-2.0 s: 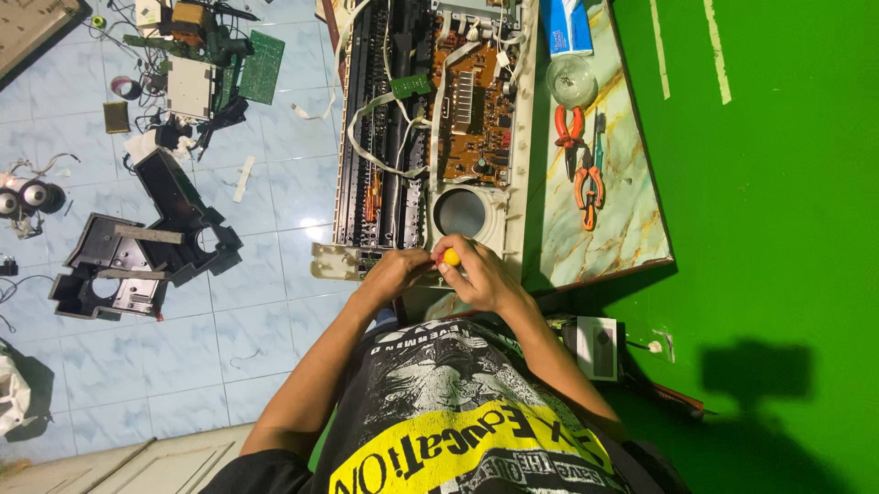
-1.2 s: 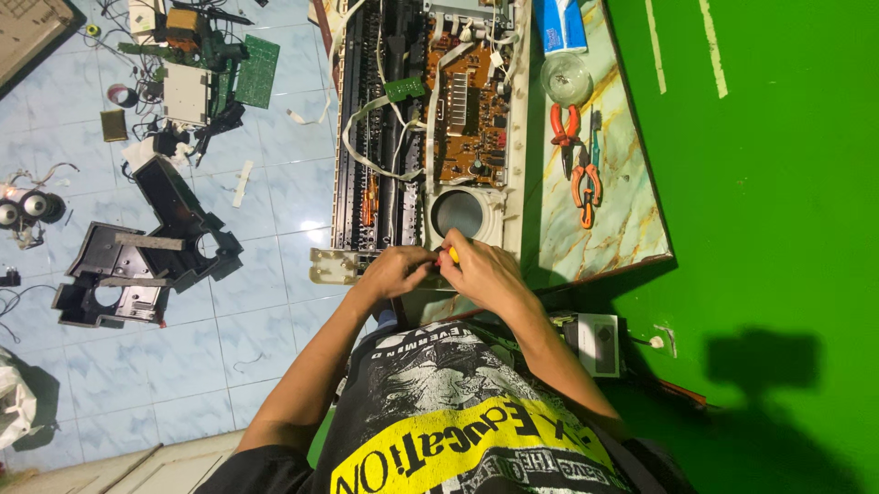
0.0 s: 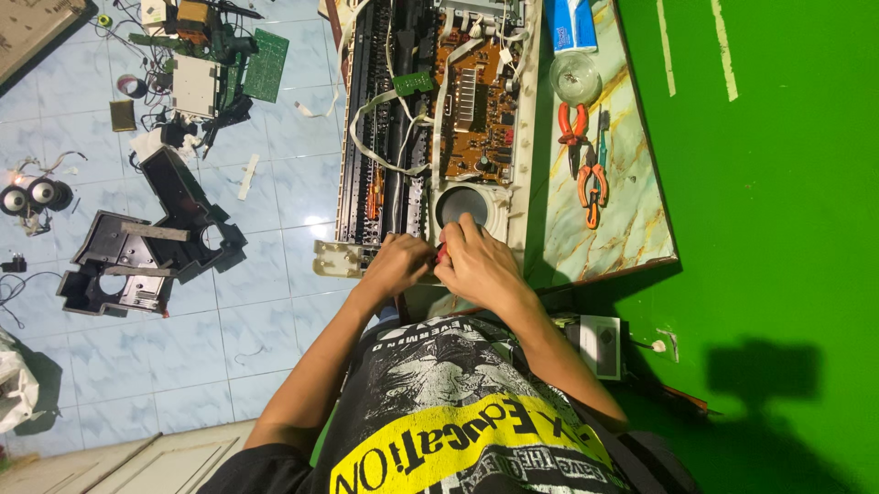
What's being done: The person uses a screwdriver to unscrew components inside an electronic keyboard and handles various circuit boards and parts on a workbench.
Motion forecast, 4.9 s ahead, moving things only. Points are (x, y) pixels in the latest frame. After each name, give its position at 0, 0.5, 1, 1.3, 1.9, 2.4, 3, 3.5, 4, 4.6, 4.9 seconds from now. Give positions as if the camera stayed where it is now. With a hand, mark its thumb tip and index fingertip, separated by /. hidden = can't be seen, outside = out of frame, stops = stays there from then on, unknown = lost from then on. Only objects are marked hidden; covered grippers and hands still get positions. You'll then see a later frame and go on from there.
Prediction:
red screwdriver with yellow cap: (442, 254) hidden hidden hidden (426, 273) (440, 265) (442, 268) (450, 259) (449, 256) (444, 264) (439, 266)
left hand: (427, 266)/(430, 255) (430, 269)/(426, 253) (436, 267)/(433, 252) (435, 267)/(429, 255) (428, 262)/(429, 254) (426, 258)/(431, 250) (428, 260)/(432, 253) (434, 256)/(436, 253) (430, 257)/(430, 246) (434, 257)/(431, 247) (433, 248)/(438, 239)
right hand: (447, 259)/(452, 241) (433, 248)/(437, 231) (441, 259)/(433, 240) (430, 250)/(423, 216) (413, 277)/(414, 241) (433, 264)/(432, 242) (438, 264)/(441, 234) (441, 256)/(445, 235) (434, 249)/(435, 221) (440, 248)/(427, 219) (429, 256)/(427, 221)

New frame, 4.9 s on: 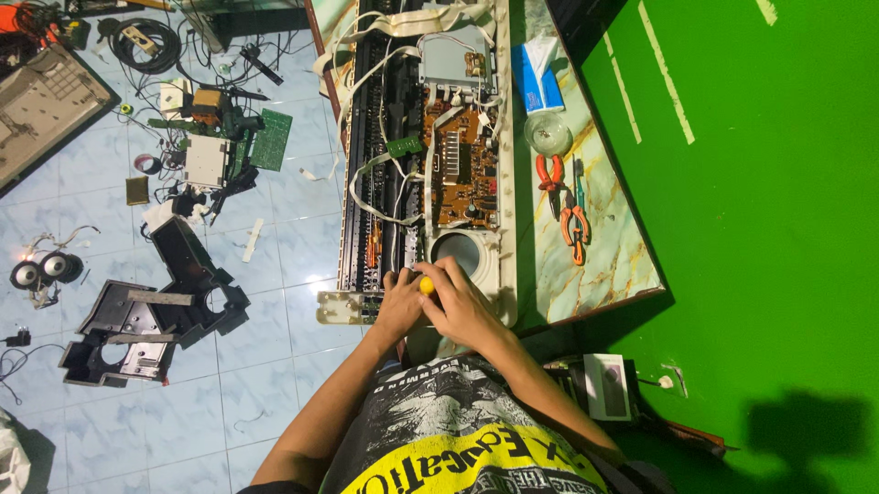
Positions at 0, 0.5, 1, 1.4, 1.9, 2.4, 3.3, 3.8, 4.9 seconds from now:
red screwdriver with yellow cap: (426, 285) (424, 285) (464, 268) (456, 263) (442, 268) (444, 257) (400, 276) stops
small clear round bowl: (547, 133) (547, 133) (547, 133) (547, 133) (547, 133) (547, 133) (547, 133) (547, 133) (554, 158)
left hand: (425, 298)/(430, 289) (430, 298)/(434, 285) (429, 289)/(419, 281) (429, 267)/(426, 266) (440, 282)/(434, 276) (449, 281)/(442, 274) (464, 243)/(460, 234) (510, 199)/(503, 195) (518, 184)/(512, 179)
right hand: (421, 299)/(418, 267) (420, 300)/(418, 260) (471, 269)/(487, 249) (471, 286)/(474, 272) (460, 286)/(451, 264) (462, 282)/(458, 258) (488, 246)/(489, 227) (524, 189)/(528, 183) (526, 178)/(525, 179)

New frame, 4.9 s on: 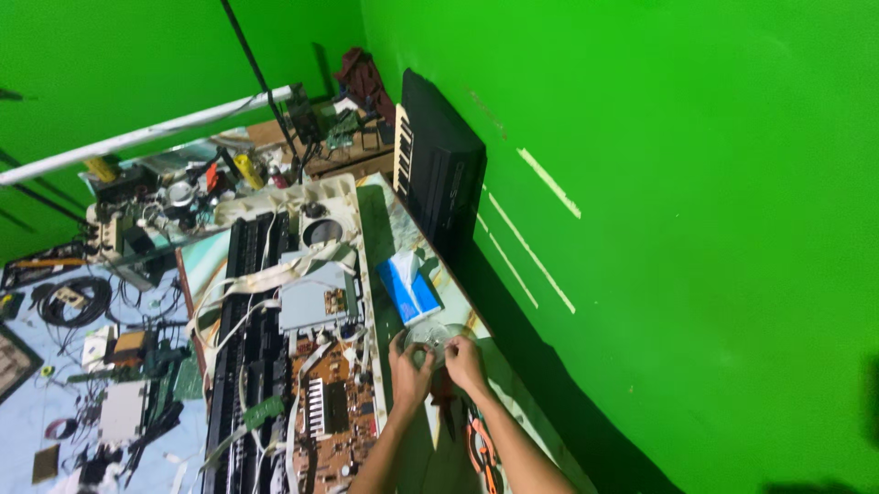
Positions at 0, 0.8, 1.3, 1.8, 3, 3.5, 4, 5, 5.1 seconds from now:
red screwdriver with yellow cap: outside outside outside outside outside outside (313, 448) (321, 434) (316, 439)
small clear round bowl: (431, 344) (420, 408) (419, 431) (435, 435) (437, 433) (355, 431) stops
left hand: (432, 354)/(427, 349) (429, 440)/(430, 426) (420, 450)/(432, 438) (420, 470)/(431, 428) (434, 468)/(429, 420) (364, 463)/(361, 440) (320, 477)/(316, 458) (331, 440)/(331, 417) (328, 444)/(328, 424)
right hand: (445, 341)/(445, 342) (455, 424)/(453, 427) (456, 449)/(456, 449) (462, 454)/(465, 451) (464, 446)/(472, 436) (383, 434)/(385, 426) (346, 458)/(344, 435) (350, 445)/(353, 424) (345, 447)/(352, 424)

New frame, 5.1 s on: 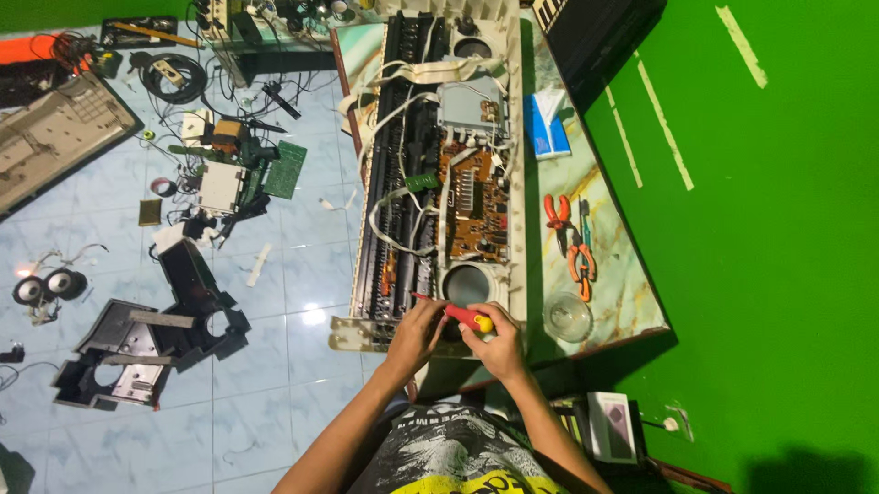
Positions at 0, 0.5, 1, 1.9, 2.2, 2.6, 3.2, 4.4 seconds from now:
red screwdriver with yellow cap: (461, 316) (481, 320) (484, 323) (474, 327) stops
left hand: (445, 319)/(446, 302) (445, 332)/(449, 325) (426, 337)/(430, 330) (430, 349)/(430, 333) (435, 352)/(437, 333) (426, 361)/(434, 330) (430, 359)/(431, 333) (428, 347)/(426, 332)

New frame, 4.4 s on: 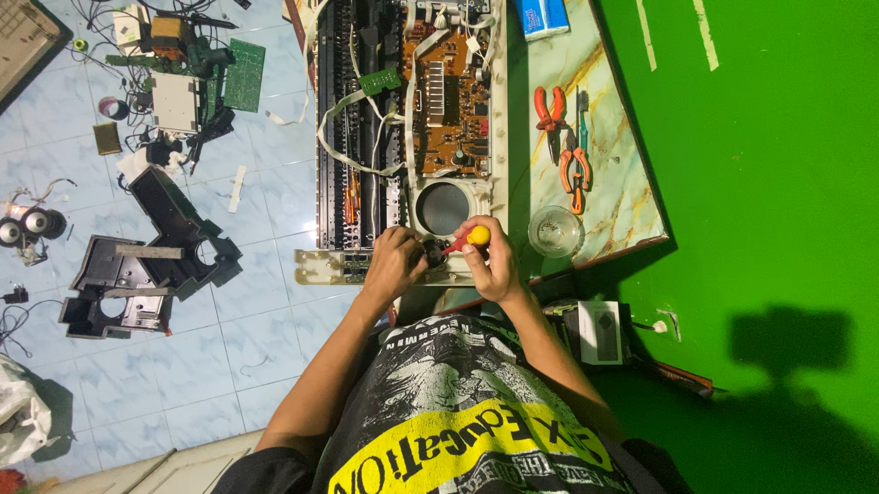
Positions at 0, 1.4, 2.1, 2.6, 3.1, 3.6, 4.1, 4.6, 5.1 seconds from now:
red screwdriver with yellow cap: (467, 240) (541, 236) (580, 253) (577, 249) (554, 250) (508, 248) (491, 252) stops
left hand: (424, 261)/(421, 246) (475, 237)/(474, 229) (505, 239)/(500, 231) (494, 231)/(503, 225) (485, 235)/(478, 231) (433, 239)/(433, 231) (444, 265)/(441, 247) (447, 279)/(443, 250) (435, 280)/(445, 245)
right hand: (467, 244)/(467, 224) (547, 246)/(557, 228) (579, 266)/(590, 257) (576, 262)/(587, 252) (555, 264)/(567, 253) (513, 256)/(522, 240) (493, 257)/(496, 240) stops

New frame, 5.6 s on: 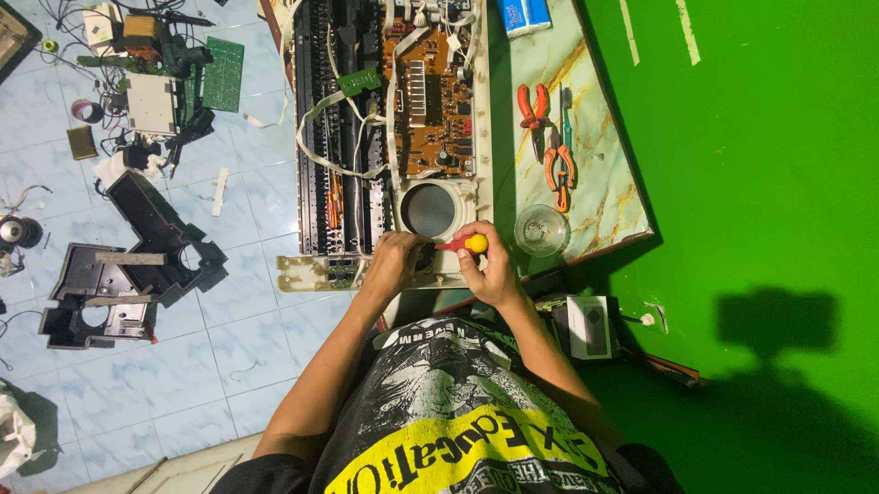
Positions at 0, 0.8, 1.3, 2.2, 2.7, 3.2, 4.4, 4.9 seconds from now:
red screwdriver with yellow cap: (464, 244) (457, 251) (446, 255) (447, 249) (445, 244) (447, 244) hidden (446, 235)
left hand: (420, 246)/(428, 240) (424, 243)/(428, 233) (435, 265)/(442, 245) (438, 255)/(446, 239) (437, 251)/(446, 235) (434, 252)/(444, 234) (429, 243)/(435, 229) (422, 234)/(433, 223)
right hand: (461, 249)/(465, 232) (449, 255)/(453, 239) (438, 266)/(440, 244) (436, 246)/(450, 241) (433, 242)/(455, 239) (436, 242)/(453, 232) (436, 246)/(444, 231) (435, 238)/(450, 219)

